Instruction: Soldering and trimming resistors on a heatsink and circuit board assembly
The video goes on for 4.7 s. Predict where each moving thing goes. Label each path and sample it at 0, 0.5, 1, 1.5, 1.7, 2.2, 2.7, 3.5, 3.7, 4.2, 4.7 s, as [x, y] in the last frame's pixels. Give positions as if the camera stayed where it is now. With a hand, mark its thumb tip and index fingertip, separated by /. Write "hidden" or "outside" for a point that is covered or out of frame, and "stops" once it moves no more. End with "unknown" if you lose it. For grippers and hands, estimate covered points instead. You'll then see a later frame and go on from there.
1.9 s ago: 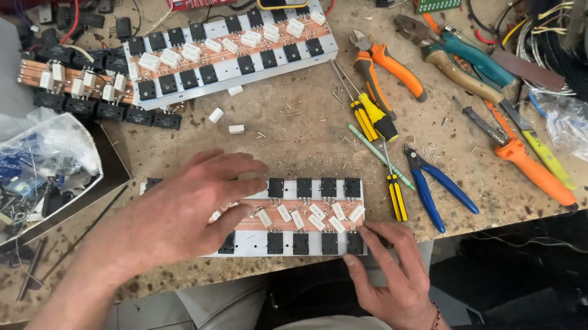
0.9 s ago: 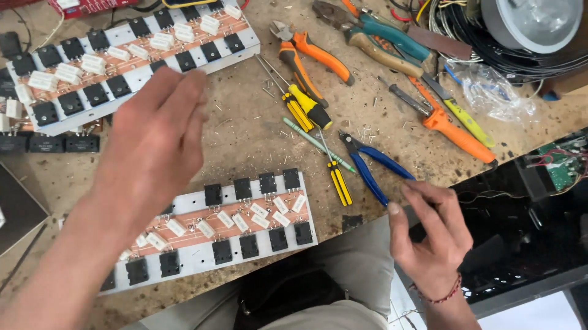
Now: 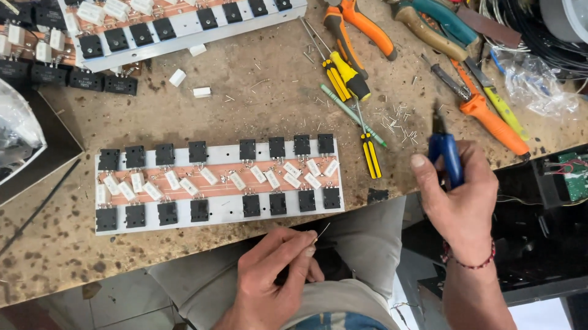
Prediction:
blue-handled flush cutters: [444, 147] [378, 206] [384, 209] [375, 215] [374, 236] [361, 262] [356, 266] [343, 271] [341, 268] [336, 268] [337, 264]
small resistor with thin wire leads: [317, 237] [339, 232] [346, 235] [338, 238] [335, 247] [329, 260] [329, 260] [314, 239] [311, 236] stops
left hand: [308, 252]/[314, 235] [333, 236]/[343, 234] [341, 239]/[344, 236] [335, 240]/[336, 240] [337, 248]/[338, 252] [325, 262]/[329, 257] [328, 264]/[332, 253] [304, 243]/[305, 240] [300, 243]/[301, 240] stops
right hand: [419, 160]/[442, 165] [355, 228]/[349, 215] [364, 230]/[363, 230] [345, 238]/[342, 231] [339, 244]/[336, 228] [329, 263]/[326, 252] [333, 269]/[336, 271] [334, 284]/[319, 284] [330, 285]/[318, 282] [325, 281]/[324, 287] [329, 273]/[328, 283]

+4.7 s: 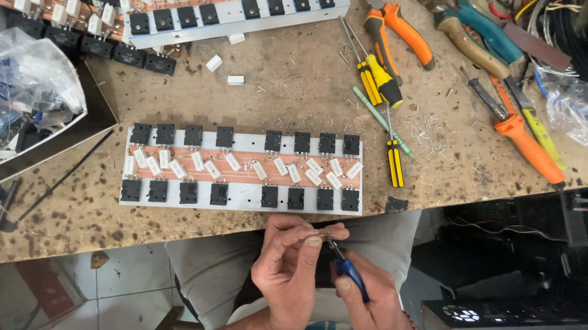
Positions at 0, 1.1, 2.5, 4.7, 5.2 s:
blue-handled flush cutters: [346, 268] [346, 263] [446, 139] [447, 147] [447, 147]
left hand: [313, 239]/[317, 233] [312, 242]/[317, 233] [328, 188]/[326, 191] [191, 214]/[203, 178] [329, 183]/[334, 178]
right hand: [339, 274]/[336, 285] [335, 275]/[331, 281] [430, 152]/[458, 154] [441, 179]/[439, 170] [541, 158]/[539, 155]

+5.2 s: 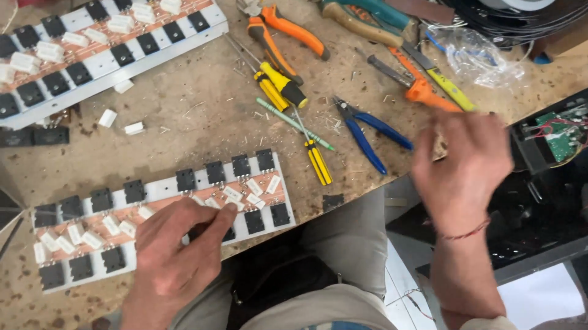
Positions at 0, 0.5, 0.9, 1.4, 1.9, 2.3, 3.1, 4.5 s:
orange soldering iron: [421, 93] [436, 116] [365, 209] [358, 208] stops
left hand: [227, 214]/[230, 207] [231, 223]/[235, 226] [235, 217]/[234, 226] [234, 218]/[232, 224] [235, 217]/[235, 222] stops
right hand: [436, 120]/[433, 118] [442, 134]/[446, 121] [377, 220]/[378, 199] [369, 216]/[373, 202] [368, 216]/[374, 204] stops

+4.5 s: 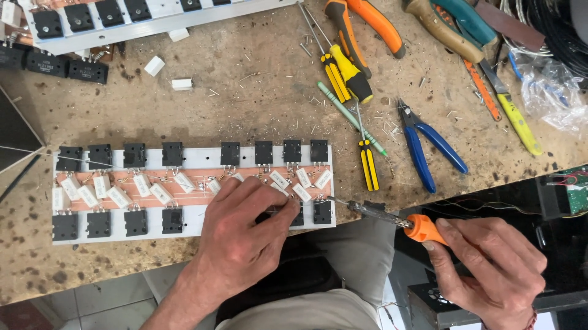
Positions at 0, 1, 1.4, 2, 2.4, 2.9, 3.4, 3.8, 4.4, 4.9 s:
orange soldering iron: [421, 228] [431, 228] [512, 210] [565, 227] outside [540, 239] [443, 239] [431, 236] [424, 233] [421, 232]
thin solder wire: [92, 162] [92, 162] [107, 154] stops
left hand: [291, 203]/[293, 212] [288, 203]/[292, 212] [283, 190]/[285, 148] [379, 165]/[416, 163] [399, 167]/[416, 166] [344, 165]/[374, 172] [309, 169]/[335, 173] [307, 165]/[345, 177] [311, 172]/[343, 185] [308, 173]/[342, 185]
right hand: [430, 237]/[437, 228] [440, 237]/[450, 226] [503, 222]/[520, 217] [550, 239]/[561, 232] [574, 245]/[575, 231] [529, 246]/[530, 235] [450, 249]/[463, 239] [441, 249]/[451, 241] [433, 245]/[442, 239] [430, 244]/[440, 238]

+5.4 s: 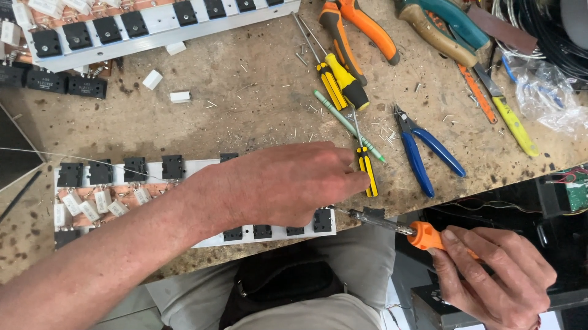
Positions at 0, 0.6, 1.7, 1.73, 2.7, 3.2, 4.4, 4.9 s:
orange soldering iron: [424, 236] [422, 236] [447, 243] [449, 243] [492, 138] [496, 133] stops
left hand: [306, 180]/[346, 191] [306, 178]/[339, 195] [309, 180]/[339, 193] [309, 179]/[341, 193] [306, 183]/[346, 195] [317, 154]/[356, 136] [326, 192]/[333, 170] [331, 190]/[336, 174]
right hand: [432, 248]/[443, 241] [431, 252]/[441, 242] [455, 257]/[470, 247] [457, 258]/[471, 246] [497, 146]/[506, 137] [474, 167]/[473, 164] [356, 187]/[350, 182] [353, 189]/[349, 189]

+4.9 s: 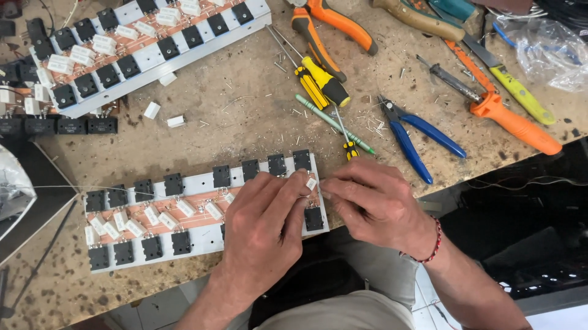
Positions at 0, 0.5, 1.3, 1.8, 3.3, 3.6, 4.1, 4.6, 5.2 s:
blue-handled flush cutters: [413, 134] [413, 134] [413, 134] [405, 128] [365, 227] [364, 227] [366, 227] [408, 161] [411, 161]
left hand: [304, 190]/[304, 174] [301, 193]/[304, 171] [314, 204]/[308, 188] [318, 204]/[326, 194] [310, 187]/[328, 188] [305, 186]/[321, 190] [306, 188]/[313, 192] [258, 145]/[277, 132] [298, 213]/[290, 198]
right hand: [329, 187]/[324, 187] [330, 200]/[322, 200] [333, 203]/[328, 202] [398, 158]/[427, 127] [355, 243]/[378, 242] [355, 243]/[380, 242] [351, 241]/[394, 241] [388, 174]/[436, 180] [335, 203]/[327, 203]

